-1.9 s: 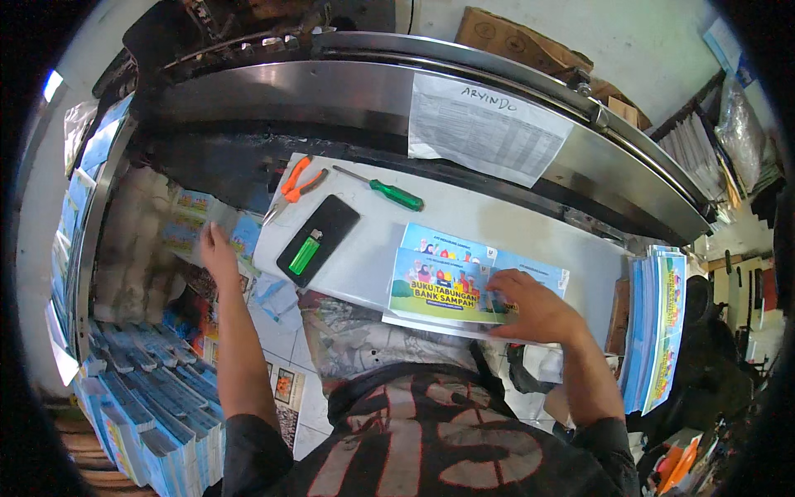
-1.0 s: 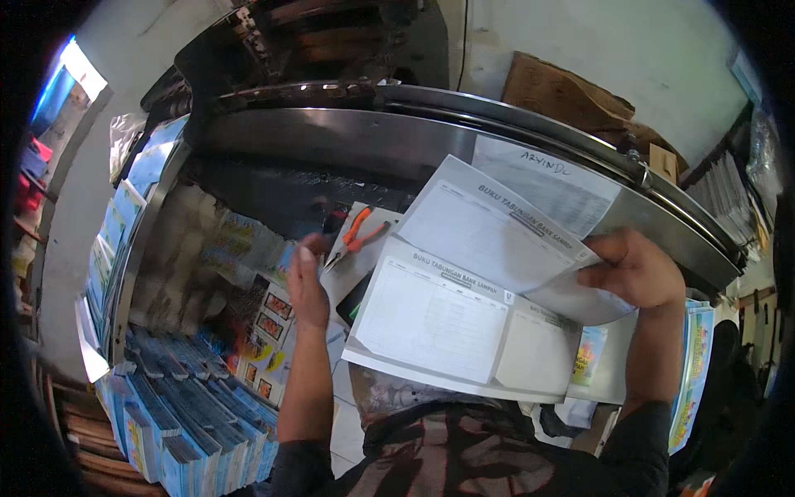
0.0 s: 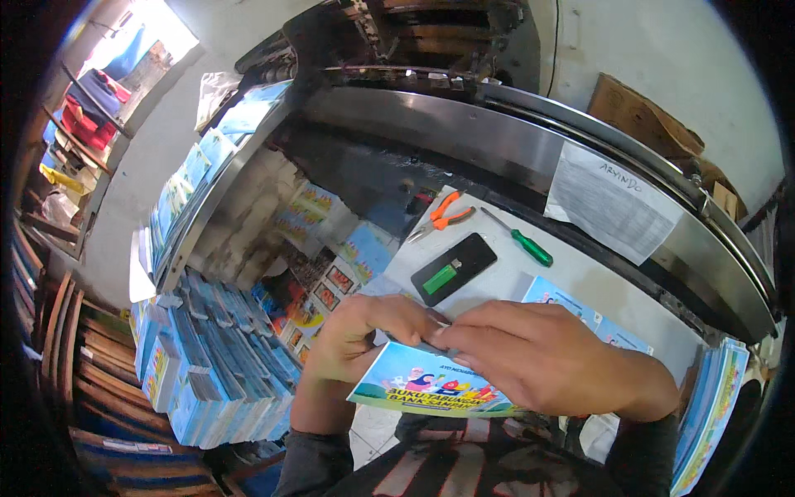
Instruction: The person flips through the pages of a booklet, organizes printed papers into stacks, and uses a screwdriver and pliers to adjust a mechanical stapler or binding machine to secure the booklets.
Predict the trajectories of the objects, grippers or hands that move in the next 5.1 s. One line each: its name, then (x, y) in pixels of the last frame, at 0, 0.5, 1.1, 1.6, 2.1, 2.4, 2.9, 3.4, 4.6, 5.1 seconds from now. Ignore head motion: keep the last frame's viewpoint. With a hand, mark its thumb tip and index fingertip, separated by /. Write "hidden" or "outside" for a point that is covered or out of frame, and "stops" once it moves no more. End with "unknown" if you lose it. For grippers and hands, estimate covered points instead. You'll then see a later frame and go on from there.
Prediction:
blue printed booklet: (435, 385) (444, 427) (472, 420) (443, 420) (435, 358) (403, 361) (382, 351) (606, 47) (399, 106) (399, 106)
blue printed booklet: (584, 317) (584, 317) (584, 317) (584, 317) (584, 317) (584, 317) (584, 317) (584, 317) (549, 317) (623, 31)
left hand: (413, 361)/(410, 341) (409, 378)/(419, 378) (415, 382)/(433, 378) (402, 381)/(417, 370) (354, 326)/(368, 318) (360, 339)/(365, 333) (325, 333)/(325, 330) (336, 244)/(359, 243) (448, 208)/(434, 224) (447, 207)/(435, 222)
right hand: (474, 373)/(452, 339) (466, 393)/(452, 377) (489, 377)/(481, 355) (448, 407)/(436, 365) (471, 442)/(472, 387) (418, 394)/(420, 347) (415, 347)/(418, 325) (669, 97)/(652, 60) (609, 383)/(616, 347) (734, 129)/(726, 96)

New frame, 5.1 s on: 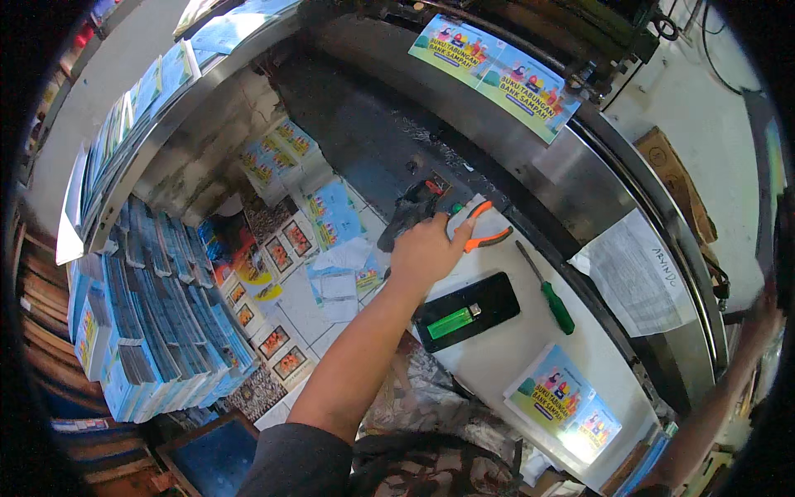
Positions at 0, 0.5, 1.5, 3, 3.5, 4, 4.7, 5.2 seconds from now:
blue printed booklet: (494, 77) (494, 77) hidden outside (564, 398) (536, 395) (530, 391) (539, 397)
blue printed booklet: (770, 186) (488, 76) stops
blue printed booklet: (565, 405) (559, 402) (747, 172) (636, 211) stops
left hand: (469, 224)/(442, 231) (466, 225)/(435, 235) (465, 224)/(436, 230) outside (537, 429)/(536, 398) (526, 381)/(527, 350) (410, 222)/(398, 227) (432, 228)/(419, 243)
right hand: (769, 284)/(778, 257) (586, 411)/(601, 381) (731, 259)/(735, 225) (636, 361)/(684, 326) (631, 435)/(643, 419) (606, 431)/(632, 413) (541, 442)/(555, 412) (562, 443)/(567, 412)

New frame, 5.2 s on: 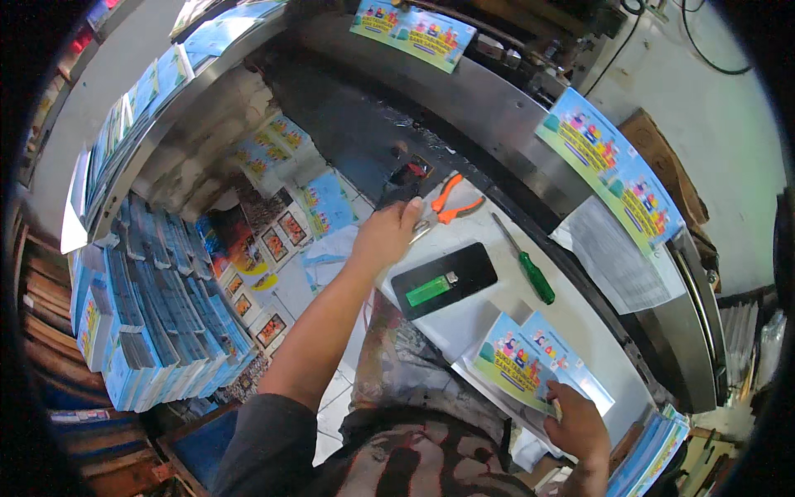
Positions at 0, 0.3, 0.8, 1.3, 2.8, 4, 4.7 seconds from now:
blue printed booklet: (528, 373) (548, 370) (650, 120) (627, 189) (627, 189) (627, 189) hidden
blue printed booklet: (569, 357) (569, 357) (569, 357) (546, 377) (684, 263) (581, 138) (581, 138)
blue printed booklet: hidden hidden hidden hidden (557, 376) (548, 377) (672, 137)
right hand: (551, 419)/(555, 387) (618, 378)/(621, 363) (684, 188)/(680, 160) (560, 393)/(581, 355) (713, 309)/(718, 293) (552, 428)/(558, 403) (685, 205)/(684, 181)

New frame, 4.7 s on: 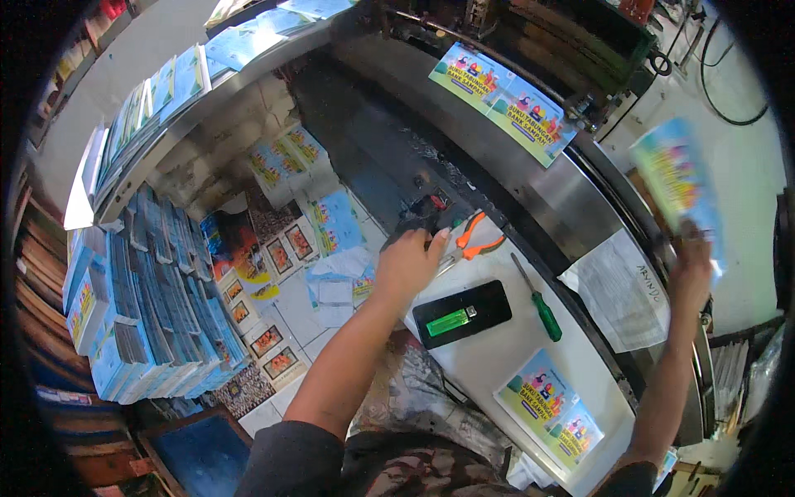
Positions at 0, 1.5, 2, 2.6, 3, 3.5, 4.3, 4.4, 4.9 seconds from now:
blue printed booklet: (681, 193) (505, 102) (505, 102) (505, 102) hidden hidden hidden hidden hidden
blue printed booklet: (550, 411) (673, 203) (507, 102) (507, 102) (507, 102) (507, 102) (507, 102) hidden hidden
blue printed booklet: hidden (552, 413) (549, 404) (629, 362) (651, 221) (505, 103) stops
blue printed booklet: hidden hidden hidden (552, 409) (552, 409) (547, 405) (740, 196) (698, 178) (508, 90)
right hand: (685, 253)/(686, 231) (681, 262)/(677, 231) (531, 454)/(557, 416) (683, 383)/(685, 370) (659, 261)/(652, 237) (539, 451)/(563, 414) (738, 277)/(745, 241) (700, 249)/(696, 214) (550, 430)/(572, 399)

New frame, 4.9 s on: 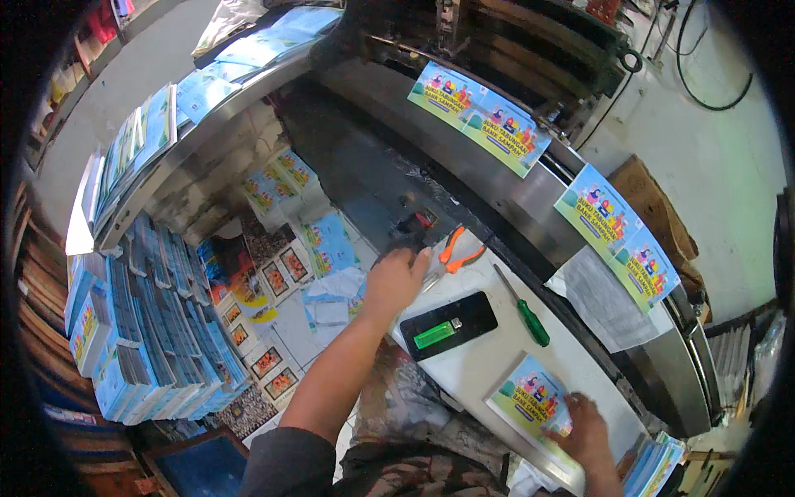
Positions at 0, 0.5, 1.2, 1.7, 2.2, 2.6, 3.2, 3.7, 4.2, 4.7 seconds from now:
blue printed booklet: (540, 406) (539, 404) (614, 230) (475, 121) (475, 121) (475, 121) (475, 121) (475, 121) hidden hidden
blue printed booklet: hidden hidden (545, 412) (539, 408) (540, 405) (706, 207) (570, 189) stops
right hand: (546, 433)/(565, 400) (558, 442)/(563, 424) (620, 264)/(612, 243) (530, 457)/(550, 419) (550, 446)/(560, 423) (728, 272)/(734, 243) (545, 436)/(566, 402) (540, 459)/(556, 428) (546, 460)/(547, 438) outside

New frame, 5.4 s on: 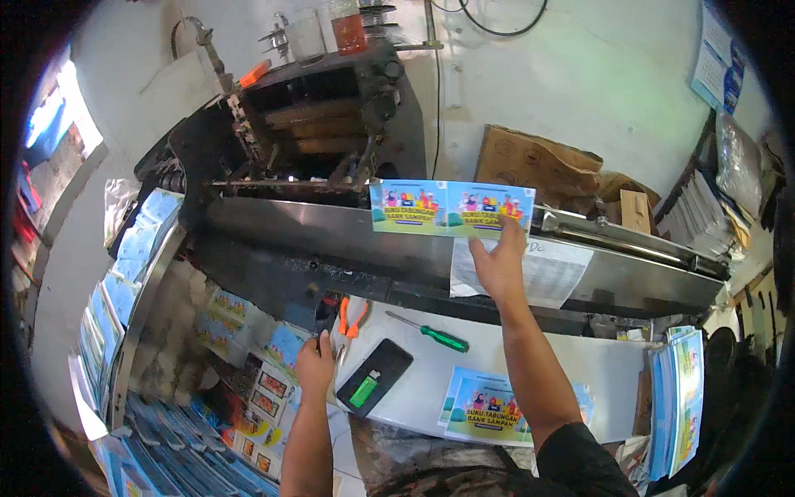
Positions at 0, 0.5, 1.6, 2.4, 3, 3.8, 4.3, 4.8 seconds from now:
blue printed booklet: (451, 209) (506, 222) (488, 227) (315, 205) stops
left hand: (324, 334)/(323, 348) (323, 322)/(320, 328) (436, 205)/(416, 192) (334, 326)/(335, 329) (339, 331)/(338, 330) (337, 329)/(337, 329) (333, 329)/(332, 331) (334, 336)/(330, 333)
right hand: (476, 240)/(503, 216) (547, 201)/(574, 177) (600, 393)/(606, 378) (605, 350)/(613, 335) (614, 340)/(622, 330) (613, 341)/(622, 330) (514, 453)/(517, 415) (517, 453)/(517, 420)

